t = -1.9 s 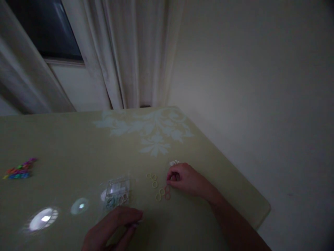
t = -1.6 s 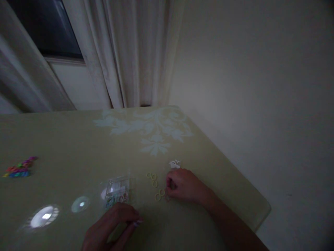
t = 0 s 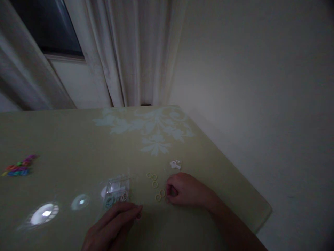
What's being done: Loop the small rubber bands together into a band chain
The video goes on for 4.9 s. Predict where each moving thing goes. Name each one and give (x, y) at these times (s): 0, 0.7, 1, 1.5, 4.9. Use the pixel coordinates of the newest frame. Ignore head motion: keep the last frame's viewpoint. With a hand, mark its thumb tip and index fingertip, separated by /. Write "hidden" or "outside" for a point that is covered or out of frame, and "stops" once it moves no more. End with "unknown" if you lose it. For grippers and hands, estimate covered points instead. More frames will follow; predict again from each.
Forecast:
pink rubber band: (168, 197) (142, 215) (110, 185) hidden hidden
bunch of pink rubber bands: (139, 214) (141, 217) (109, 186) hidden (113, 187)
left hand: (133, 221)/(140, 212) (135, 223)/(142, 218) (103, 193)/(110, 186) (103, 197)/(120, 180) unknown
right hand: (172, 200)/(170, 199) (142, 223)/(142, 216) (148, 194)/(145, 194) (154, 186)/(150, 187) (156, 188)/(156, 189)

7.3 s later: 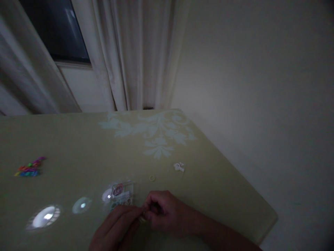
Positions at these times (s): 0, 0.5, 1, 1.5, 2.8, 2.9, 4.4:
clear plastic box: (123, 195) (123, 195) (123, 195) (123, 195) (123, 195) (123, 195) (146, 206)
yellow rubber band: (152, 178) (152, 178) (152, 179) (155, 186) (136, 208) hidden hidden
left hand: (139, 223)/(144, 214) (140, 221)/(142, 217) (140, 222)/(142, 212) (140, 221)/(143, 216) (129, 211)/(134, 205) (117, 202)/(125, 193) (142, 205)/(145, 188)
right hand: (146, 221)/(148, 216) (145, 220)/(147, 216) (152, 189)/(147, 178) (155, 186)/(156, 186) (146, 210)/(147, 209) (149, 201)/(150, 202) (145, 209)/(139, 199)

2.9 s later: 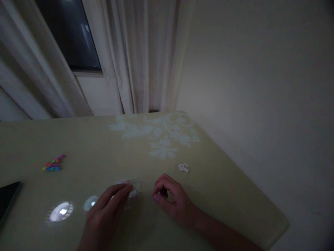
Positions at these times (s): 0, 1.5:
clear plastic box: (133, 191) (151, 202)
left hand: (125, 198)/(132, 190) (147, 203)/(151, 187)
right hand: (154, 198)/(155, 199) (150, 207)/(144, 197)

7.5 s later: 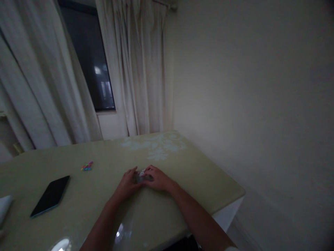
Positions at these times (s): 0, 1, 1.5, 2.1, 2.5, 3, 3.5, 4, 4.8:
clear plastic box: (141, 178) (138, 176) (136, 173) (140, 176) (137, 174) (128, 173) (131, 176) stops
small packet of white clips: (142, 172) (157, 161) (159, 163) (161, 165) stops
left hand: (143, 180)/(140, 170) (141, 180)/(137, 167) (137, 178)/(135, 163) (142, 179)/(146, 172) (133, 177)/(139, 165) (131, 174)/(125, 164) (130, 174)/(127, 168) (151, 182)/(150, 177) (150, 181)/(149, 172)
right hand: (143, 184)/(140, 177) (154, 174)/(156, 158) (147, 177)/(149, 161) (140, 183)/(141, 172) (139, 184)/(145, 166) (139, 186)/(139, 178) (145, 185)/(143, 183) (150, 181)/(147, 181) (150, 172)/(146, 172)

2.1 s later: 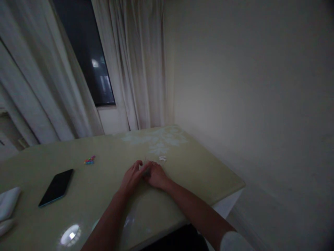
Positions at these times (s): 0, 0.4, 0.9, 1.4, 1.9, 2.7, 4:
clear plastic box: (141, 169) (138, 167) (130, 166) (133, 169) stops
left hand: (144, 171)/(147, 165) (135, 170)/(141, 158) (133, 167)/(127, 157) (132, 167)/(128, 161) (153, 174)/(152, 170) (152, 173)/(150, 165) (152, 172)/(151, 170)
right hand: (141, 175)/(142, 165) (141, 176)/(146, 160) (141, 178)/(141, 171) (147, 177)/(145, 175) (152, 174)/(149, 173) (152, 165)/(148, 165) (153, 171)/(151, 171)

